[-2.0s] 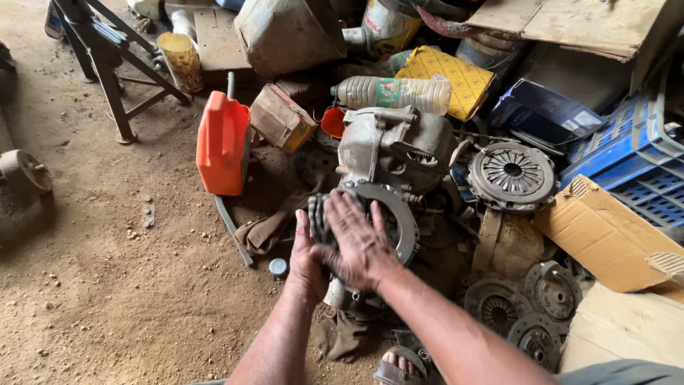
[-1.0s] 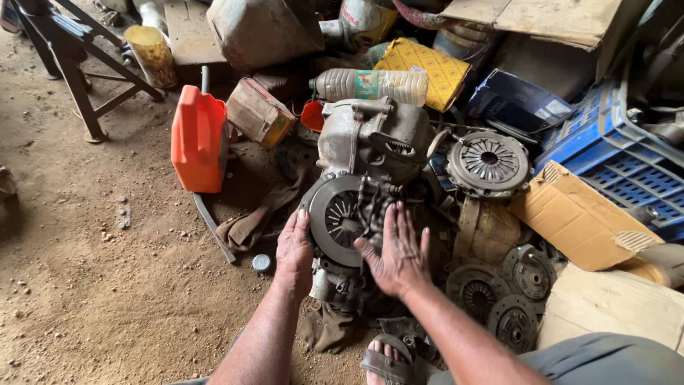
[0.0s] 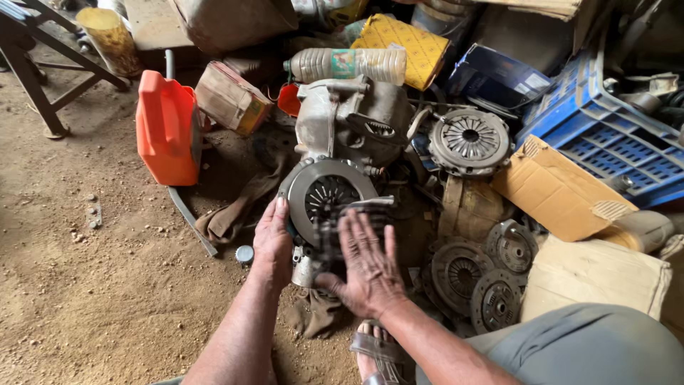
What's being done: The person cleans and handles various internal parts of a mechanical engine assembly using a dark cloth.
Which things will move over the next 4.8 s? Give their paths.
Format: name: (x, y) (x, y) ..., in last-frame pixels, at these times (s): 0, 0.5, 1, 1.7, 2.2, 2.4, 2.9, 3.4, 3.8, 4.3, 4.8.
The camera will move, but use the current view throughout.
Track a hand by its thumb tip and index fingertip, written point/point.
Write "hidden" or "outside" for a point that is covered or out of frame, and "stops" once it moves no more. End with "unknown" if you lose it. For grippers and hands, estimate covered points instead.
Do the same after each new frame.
silver clutch pressure plate: (330, 203) (334, 205) (323, 210) (331, 205) (330, 211) (332, 212) (335, 220) (354, 222) (358, 218) (354, 220) (343, 195)
dark cloth: (353, 225) (343, 206) (341, 243) (303, 287) (364, 271) (369, 262) (383, 264) (358, 287) hidden hidden hidden
left hand: (282, 198)/(291, 191) (268, 198)/(297, 200) (271, 201)/(290, 195) (269, 197)/(287, 199) (277, 192)/(277, 191) (283, 189)/(287, 192) (208, 167)/(263, 180) (238, 158)/(292, 145) (265, 160)/(317, 163) (302, 178)/(312, 176) (307, 165)/(306, 160)
right hand: (322, 282)/(348, 217) (288, 275)/(305, 207) (309, 206)/(320, 159) (309, 291)/(300, 281) (377, 233)/(381, 221) (374, 229)/(376, 221) (406, 220)/(399, 207) (421, 206)/(405, 194) (425, 196)/(413, 184) (414, 196)/(409, 185) (391, 180)/(394, 174)

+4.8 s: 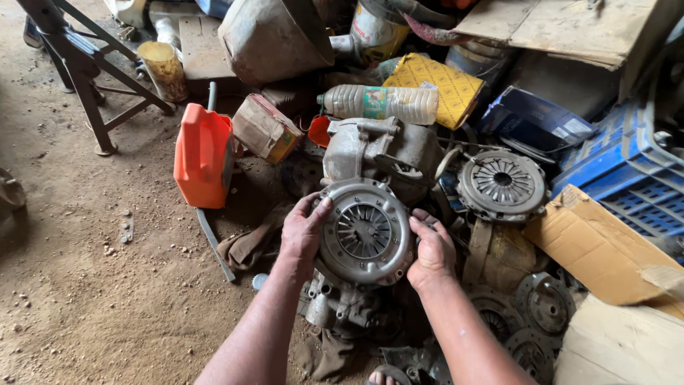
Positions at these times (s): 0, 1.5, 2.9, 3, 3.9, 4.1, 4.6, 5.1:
left hand: (329, 201)/(329, 195) (358, 229)/(316, 220) (358, 240)/(310, 202) (359, 240)/(312, 203) (356, 234)/(314, 210) (356, 234)/(313, 202) (357, 237)/(309, 201) (356, 236)/(306, 207)
right hand: (414, 220)/(417, 214) (374, 226)/(404, 214) (364, 247)/(400, 213) (364, 244)/(400, 212) (367, 233)/(405, 208) (367, 232)/(401, 208) (367, 237)/(408, 206) (379, 237)/(419, 212)

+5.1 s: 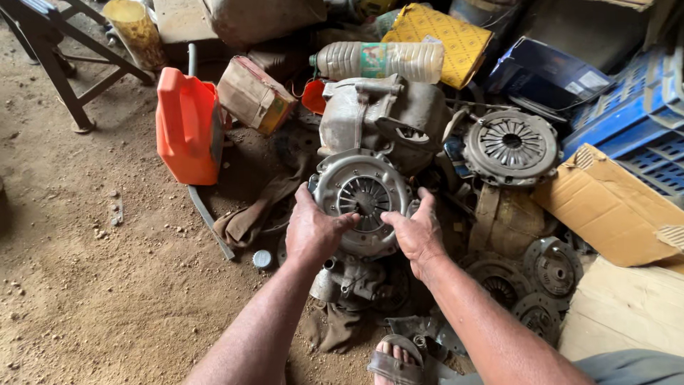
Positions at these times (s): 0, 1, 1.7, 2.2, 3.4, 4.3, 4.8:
dark cloth: hidden (395, 177) (390, 229) (349, 193) (354, 194) (376, 175) (364, 218)
left hand: (358, 217)/(303, 186) (362, 249)/(301, 174) (368, 257)/(310, 171) (349, 256)/(307, 178) (360, 261)/(300, 179) (363, 265)/(303, 178) (361, 256)/(301, 178)
right hand: (382, 216)/(422, 189) (393, 184)/(401, 160) (400, 193)/(396, 175) (355, 200)/(351, 176) (366, 199)/(360, 178) (399, 190)/(373, 178) (376, 236)/(368, 226)

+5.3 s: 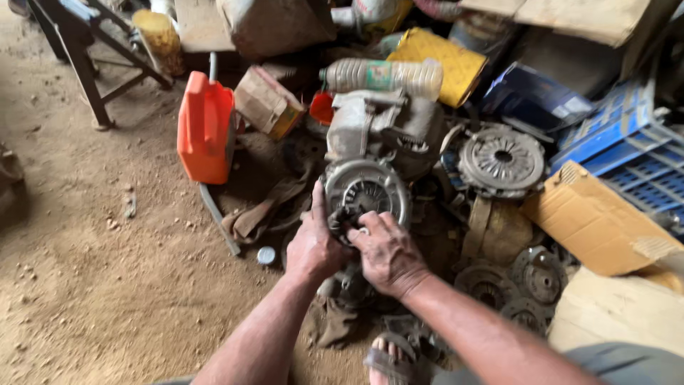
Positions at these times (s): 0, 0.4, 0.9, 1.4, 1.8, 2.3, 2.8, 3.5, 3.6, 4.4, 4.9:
silver clutch pressure plate: (364, 200) (365, 205) (356, 199) (353, 203) (355, 210) (361, 209) (362, 202) (358, 208) (357, 207) (475, 231) (502, 334)
dark cloth: (344, 221) (381, 202) (367, 175) (368, 165) (392, 198) (381, 261) (361, 223) (305, 211) (305, 210) (277, 203) (262, 224)
left hand: (354, 251)/(307, 181) (365, 259)/(312, 177) (356, 254)/(310, 183) (359, 260)/(307, 185) (358, 265)/(302, 188) (360, 264)/(302, 191) (362, 221)/(345, 203) (315, 211)/(308, 205) (316, 213)/(314, 211) (286, 200)/(281, 196) (270, 219)/(266, 221)
right hand: (368, 242)/(352, 231) (401, 208)/(386, 209) (354, 229)/(349, 190) (346, 217)/(345, 175) (398, 230)/(386, 203) (390, 247)/(390, 232) (367, 253)/(361, 210) (396, 214)/(403, 211) (398, 215)/(401, 210) (470, 222)/(463, 199) (510, 286)/(497, 265)

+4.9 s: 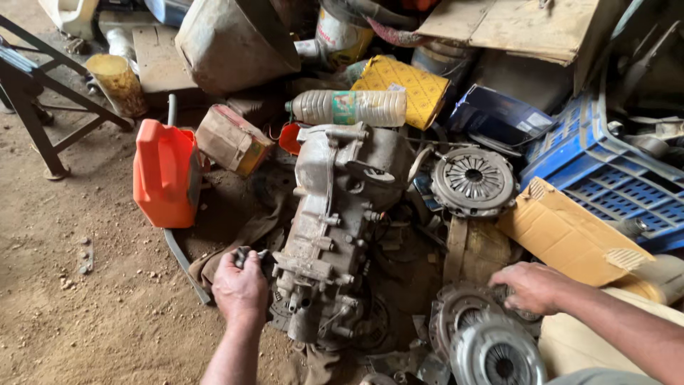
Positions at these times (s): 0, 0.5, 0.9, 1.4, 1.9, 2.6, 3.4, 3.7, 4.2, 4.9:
dark cloth: (246, 257) (298, 249) (327, 259) (325, 261) (324, 259) (302, 260) (267, 261) (256, 263) (359, 273) (391, 273)
clutch friction disc: hidden hidden hidden hidden hidden (446, 222) (354, 217) (349, 246) (349, 246) (353, 229)
left hand: (253, 251)/(250, 253) (300, 251)/(295, 246) (325, 272)/(324, 245) (324, 273)/(322, 246) (321, 268)/(321, 249) (307, 271)/(305, 253) (269, 261)/(266, 257) (257, 258)/(260, 264) (327, 233)/(347, 261) (306, 242)/(312, 240)
right hand: (508, 307)/(493, 284) (444, 243)/(438, 227) (421, 230)/(420, 222) (429, 234)/(415, 235) (416, 239)/(406, 242) (460, 226)/(471, 245) (383, 220)/(387, 222) (402, 259)/(404, 261) (357, 279)/(358, 260) (383, 234)/(401, 228)

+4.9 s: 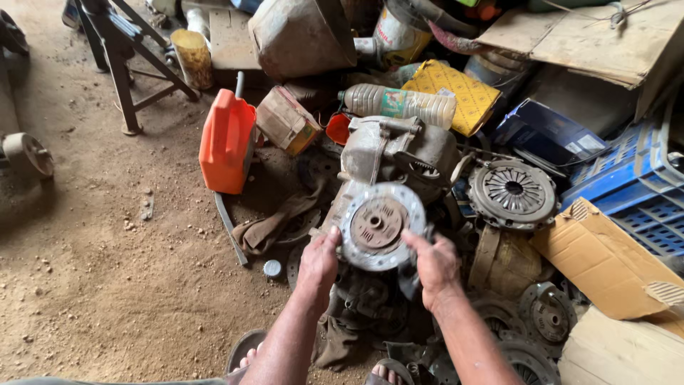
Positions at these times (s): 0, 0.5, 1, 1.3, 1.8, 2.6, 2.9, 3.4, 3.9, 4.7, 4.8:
dark cloth: (411, 273) (416, 238) (435, 255) (402, 290) (405, 274) (376, 201) (316, 259) (290, 272) (427, 282) (385, 210) (379, 206)
clutch friction disc: (379, 226) (376, 213) (403, 213) (395, 230) (360, 240) (364, 246) (369, 231) (370, 232) (364, 246) (366, 242) (353, 238)
left hand: (335, 231)/(339, 231) (289, 244)/(291, 250) (287, 246)/(289, 252) (300, 243)/(303, 250) (322, 245)/(307, 244) (351, 256)/(346, 242) (345, 256)/(347, 245) (349, 261)/(348, 256) (347, 251)/(345, 241) (347, 243)/(345, 229) (346, 244)/(344, 228)
right hand: (408, 234)/(425, 231) (401, 233)/(416, 232) (426, 230)/(435, 227) (419, 243)/(416, 252) (395, 267)/(401, 279) (375, 214)/(376, 202) (335, 251)/(324, 249) (322, 239)/(312, 251) (435, 273)/(427, 267) (388, 216)/(383, 200) (363, 219)/(351, 206)

